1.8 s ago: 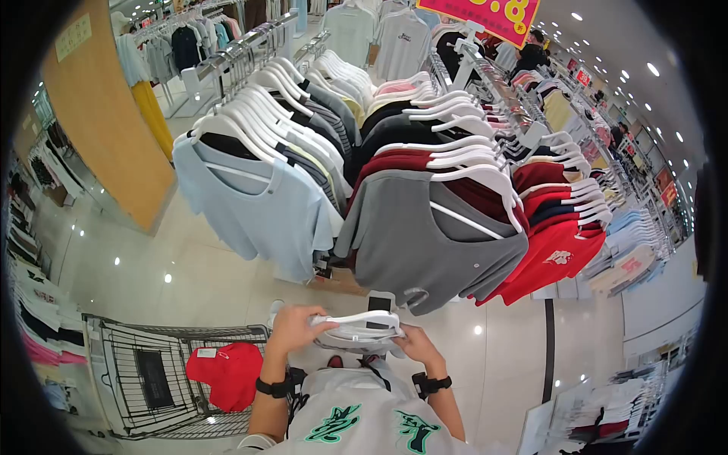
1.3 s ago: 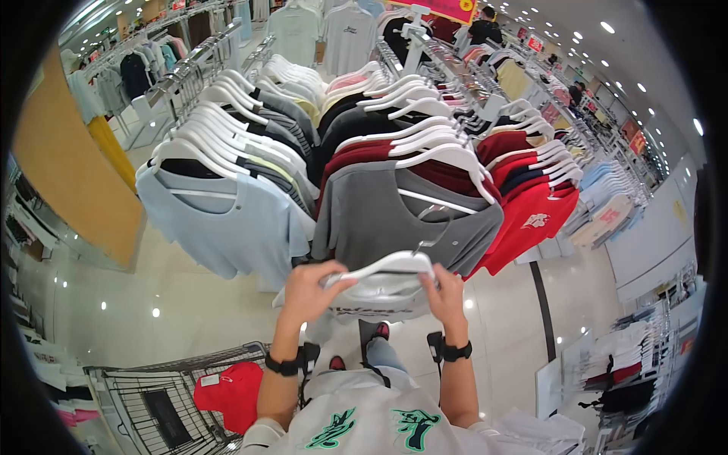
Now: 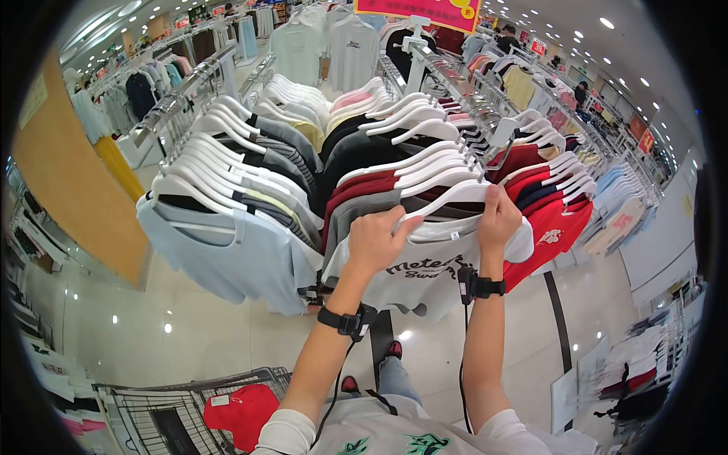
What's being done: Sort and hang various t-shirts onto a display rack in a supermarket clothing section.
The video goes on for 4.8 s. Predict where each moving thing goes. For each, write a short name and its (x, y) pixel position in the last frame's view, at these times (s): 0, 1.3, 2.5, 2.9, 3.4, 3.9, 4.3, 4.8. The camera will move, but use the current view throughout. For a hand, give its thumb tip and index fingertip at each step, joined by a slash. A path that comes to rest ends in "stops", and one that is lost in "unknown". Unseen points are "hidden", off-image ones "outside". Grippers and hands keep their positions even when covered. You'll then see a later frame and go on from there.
white lettered t-shirt on hanger: (421, 264) (436, 262) (409, 265) (403, 264) (404, 261) (426, 265) (438, 253) (441, 266)
white plastic hanger: (432, 150) (432, 150) (434, 149) (428, 138) (417, 154) (336, 242) (320, 288) (299, 347)
left hand: (421, 218)/(397, 226) (419, 216)/(398, 224) (377, 176)/(367, 182) (366, 154)/(354, 158) (380, 174)/(367, 176) (314, 247)/(305, 249) (296, 327)/(291, 328) (275, 370)/(275, 366)
right hand: (493, 182)/(491, 199) (493, 177)/(491, 195) (485, 178)/(477, 198) (482, 179)/(477, 196) (483, 180)/(476, 196) (501, 183)/(491, 192) (507, 171)/(496, 171) (498, 185)/(501, 181)

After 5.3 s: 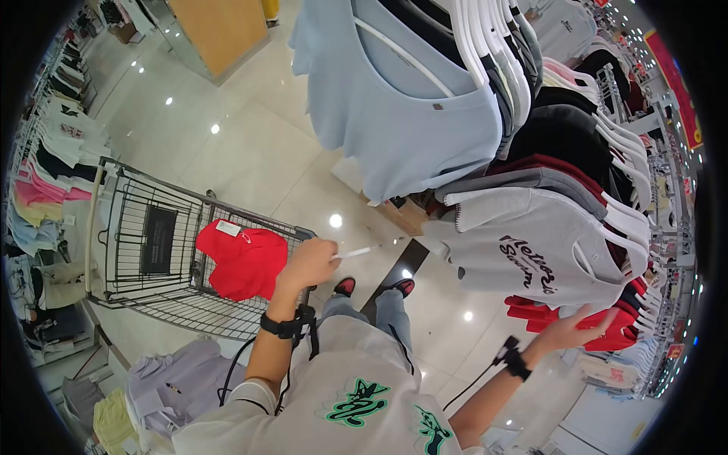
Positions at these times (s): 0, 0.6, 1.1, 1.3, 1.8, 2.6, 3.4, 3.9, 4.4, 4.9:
white plastic hanger: (350, 254) (375, 279) (405, 315) (417, 338) (409, 345) (394, 331) (407, 337) (448, 313) (559, 386) (575, 378)
red t-shirt with tag: (243, 260) (243, 260) (243, 260) (243, 260) (249, 238) (266, 243) (266, 260) outside (608, 440) (558, 407)
left hand: (338, 255)/(332, 251) (323, 263)/(326, 259) (212, 228)/(216, 225) (242, 255)/(245, 253) (249, 255)/(240, 251) (243, 254)/(236, 253) (177, 267)/(177, 265) (210, 306)/(204, 307) (536, 394)/(546, 390) (503, 373)/(520, 349)
right hand: (592, 300)/(610, 302) (404, 285)/(390, 276) (415, 305)/(413, 324) (420, 331)/(415, 349) (411, 340)/(408, 356) (392, 328)/(395, 341) (411, 336)/(409, 349) (459, 322)/(455, 334) (519, 404)/(536, 378) (558, 383)/(559, 379)

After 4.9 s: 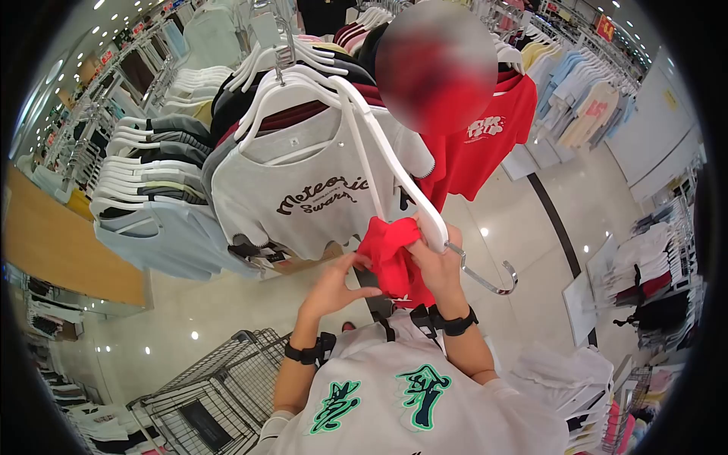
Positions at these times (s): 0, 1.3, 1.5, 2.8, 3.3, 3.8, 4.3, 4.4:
white plastic hanger: (419, 205) (414, 240) (402, 258) (355, 292) (332, 298) (329, 303) (317, 293) (307, 293)
red t-shirt with tag: (392, 259) (344, 276) (330, 281) (331, 294) (298, 310) (297, 315) (297, 317) (288, 319)
left hand: (374, 281)/(362, 251) (288, 271)/(291, 264) (285, 274)/(288, 267) (262, 284)/(262, 280) (259, 301)/(254, 296) (305, 308)/(297, 301) (287, 314)/(279, 309) (275, 317)/(268, 312)
right hand: (401, 234)/(405, 228) (409, 257)/(413, 257) (405, 273)/(407, 267) (378, 285)/(385, 297) (345, 290)/(359, 297) (333, 293)/(347, 303) (335, 288)/(334, 279) (332, 286)/(329, 274)

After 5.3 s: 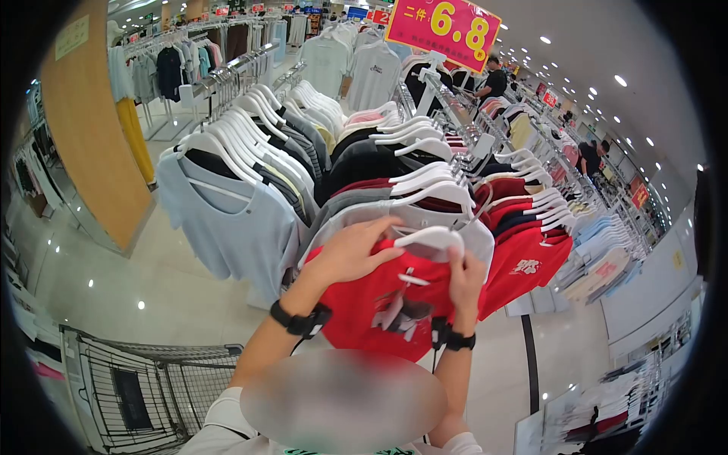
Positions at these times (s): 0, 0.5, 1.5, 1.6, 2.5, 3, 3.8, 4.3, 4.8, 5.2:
white plastic hanger: (435, 238) (451, 189) (448, 195) (447, 193) (445, 193) (444, 198) stops
red t-shirt with tag: (389, 301) (414, 255) (405, 251) (407, 249) (380, 250) (373, 250) (364, 248) (367, 246) (385, 253) (380, 256)
metal shopping cart: (154, 392) (154, 392) (154, 392) (154, 392) (154, 392) (166, 380) (176, 378) (171, 380) (167, 380) (166, 383)
left hand: (397, 248)/(397, 225) (427, 195)/(419, 179) (428, 195)/(423, 189) (429, 193)/(424, 187) (227, 349)/(209, 337) (262, 368)/(250, 364) (278, 370)/(268, 364) (274, 371)/(268, 365) (264, 376)/(258, 365) (263, 380)/(258, 370)
right hand: (449, 246)/(452, 256) (472, 193)/(470, 204) (468, 197)/(466, 208) (468, 195)/(466, 205) (463, 198)/(459, 199) (461, 202)/(452, 219) (462, 202)/(450, 217) (462, 204)/(456, 222) stops

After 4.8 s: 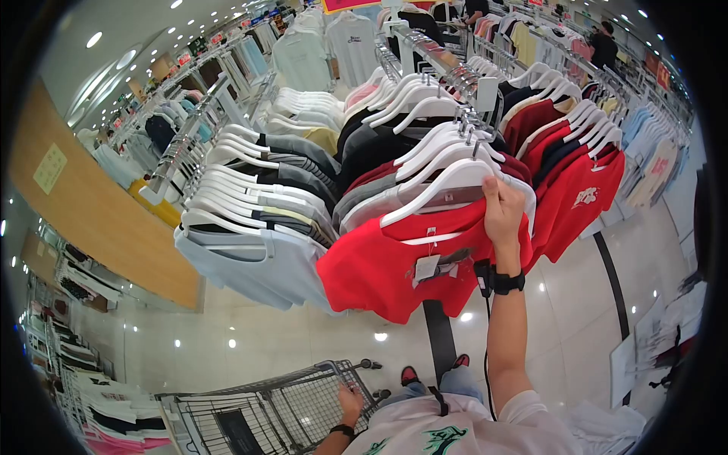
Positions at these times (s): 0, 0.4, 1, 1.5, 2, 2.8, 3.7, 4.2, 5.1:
white plastic hanger: (465, 173) (465, 172) (467, 170) (466, 161) (453, 166) (444, 163) (462, 155) (463, 153) (464, 163)
red t-shirt with tag: (417, 259) (417, 262) (413, 259) (413, 255) (412, 256) (409, 255) (401, 250) (406, 248) (423, 252)
metal shopping cart: (264, 416) (259, 419) (251, 419) (244, 423) (265, 437) (276, 433) (199, 423) (181, 412) (190, 415)
left hand: (352, 387)/(343, 378) (351, 391)/(344, 384) (352, 390)/(348, 386) (348, 384)/(341, 382) (354, 394)/(342, 391) (357, 426)/(350, 433) (275, 396)/(273, 396) (252, 393)/(251, 394) (264, 392)/(262, 392)
right hand: (488, 174)/(491, 193) (489, 174)/(491, 194) (488, 173)/(487, 191) (485, 167)/(480, 183) (481, 170)/(481, 186) (476, 165)/(469, 178) (479, 169)/(473, 188) (480, 170)/(479, 185) (243, 211)/(220, 184)

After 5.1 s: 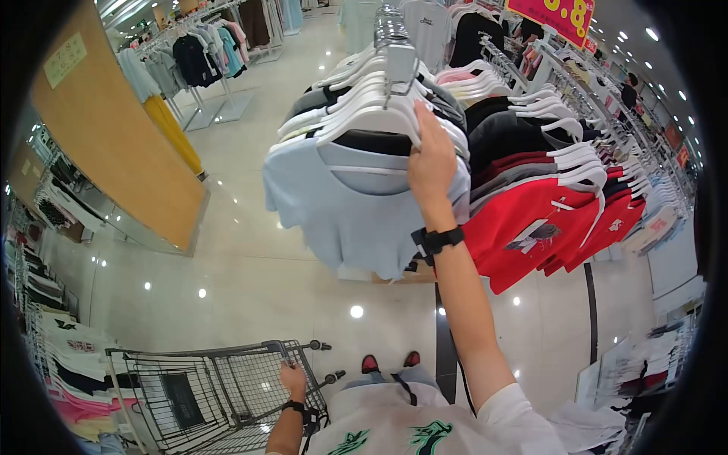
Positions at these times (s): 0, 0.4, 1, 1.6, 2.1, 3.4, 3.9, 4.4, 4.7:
metal shopping cart: (214, 395) (227, 397) (239, 404) (249, 401) (246, 403) (248, 406) (289, 432) stops
light blue t-shirt: (355, 216) (355, 216) (355, 216) (355, 216) (355, 215) (407, 321) (418, 331) (423, 335) (411, 334)
white plastic hanger: (373, 118) (373, 118) (373, 118) (373, 118) (379, 121) (439, 289) (443, 296) (488, 321) (507, 293)
left hand: (295, 361)/(291, 361) (308, 359)/(304, 359) (326, 357)/(322, 358) (337, 360)/(328, 359) (335, 361)/(327, 358) (334, 354)/(324, 353) (397, 321)/(387, 313) (447, 336)/(439, 335) (385, 322)/(381, 322)
right hand: (423, 140)/(420, 101) (420, 137)/(422, 106) (427, 146)/(431, 111) (421, 148)/(424, 115) (441, 167)/(435, 148) (473, 299)/(477, 292) (480, 305)/(483, 299) (477, 322)/(483, 318) (509, 289)/(503, 301)

